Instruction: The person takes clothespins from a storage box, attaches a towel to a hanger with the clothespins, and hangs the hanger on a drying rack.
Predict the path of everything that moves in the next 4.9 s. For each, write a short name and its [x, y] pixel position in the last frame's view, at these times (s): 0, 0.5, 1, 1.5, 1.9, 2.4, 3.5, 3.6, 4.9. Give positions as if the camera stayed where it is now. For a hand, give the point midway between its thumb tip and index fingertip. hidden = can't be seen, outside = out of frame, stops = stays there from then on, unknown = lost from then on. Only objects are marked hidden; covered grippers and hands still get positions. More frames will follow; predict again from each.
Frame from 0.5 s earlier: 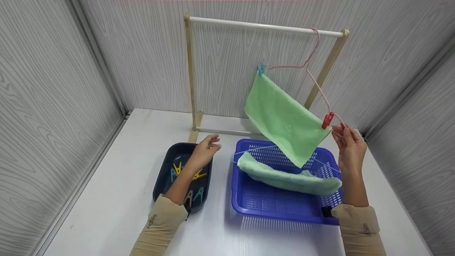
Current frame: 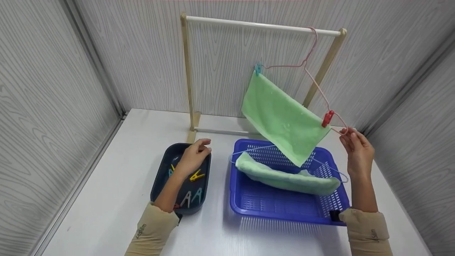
left hand: [208, 141] [192, 152] [180, 165] [176, 173] [174, 174] [174, 174] [179, 177] [179, 177] [178, 183]
right hand: [347, 128] [347, 159] [328, 182] stops

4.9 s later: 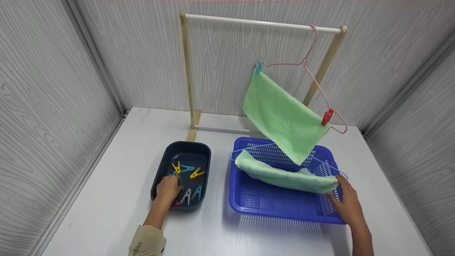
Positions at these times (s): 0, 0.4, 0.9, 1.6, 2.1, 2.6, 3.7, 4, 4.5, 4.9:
light blue clothespin: [176, 176] [179, 180] [178, 180] [177, 180] [179, 182] [184, 183] [186, 173] [187, 174] [192, 179] [192, 181]
left hand: [178, 181] [178, 174] [176, 179] [170, 176] [170, 178] [179, 173] [186, 169] stops

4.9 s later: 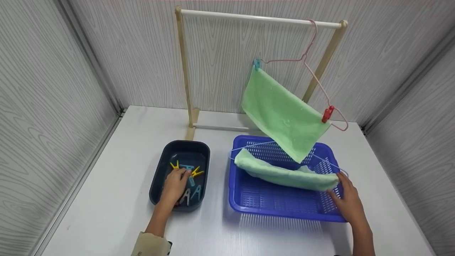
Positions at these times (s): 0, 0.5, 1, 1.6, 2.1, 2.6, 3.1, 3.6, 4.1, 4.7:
blue wire hanger: [272, 142] [272, 142] [272, 142] [272, 142] [275, 142] [282, 141] [288, 146] [320, 151] [333, 151] [338, 153]
right hand: [329, 177] [330, 177] [343, 168] [327, 159] [327, 160] [337, 162] [344, 173] [352, 185] [364, 193] [371, 192]

